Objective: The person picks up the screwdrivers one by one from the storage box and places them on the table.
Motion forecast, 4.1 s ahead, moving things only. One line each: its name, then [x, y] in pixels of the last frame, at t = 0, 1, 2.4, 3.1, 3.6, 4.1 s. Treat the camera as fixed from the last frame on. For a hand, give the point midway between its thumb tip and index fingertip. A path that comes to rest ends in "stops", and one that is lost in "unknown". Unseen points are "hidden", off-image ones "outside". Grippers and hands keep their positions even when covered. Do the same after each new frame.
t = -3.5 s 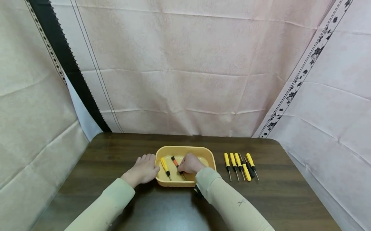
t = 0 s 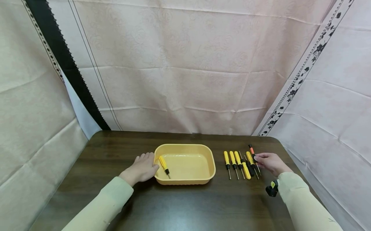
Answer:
right hand: [253, 158] [255, 164] [256, 159] [233, 141] [216, 140] [198, 142]

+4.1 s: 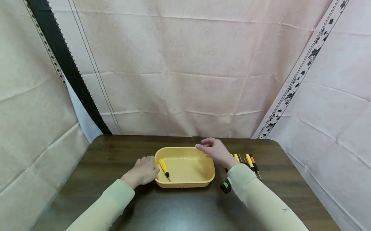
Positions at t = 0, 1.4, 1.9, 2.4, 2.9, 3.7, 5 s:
yellow and black screwdriver: [165, 169] [165, 169] [164, 168] [170, 166] [187, 165] [188, 166] [222, 146]
right hand: [197, 145] [166, 168] [164, 170] [170, 169] [188, 169] [188, 168] [221, 148]

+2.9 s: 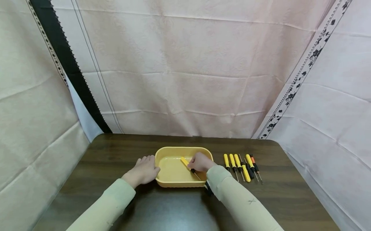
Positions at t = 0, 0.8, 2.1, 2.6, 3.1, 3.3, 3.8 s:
yellow and black screwdriver: [188, 165] [188, 165] [223, 146] [252, 150] [258, 155] [259, 158] [258, 161]
right hand: [188, 168] [188, 168] [222, 147] [252, 152] [258, 158] [259, 159] [259, 165]

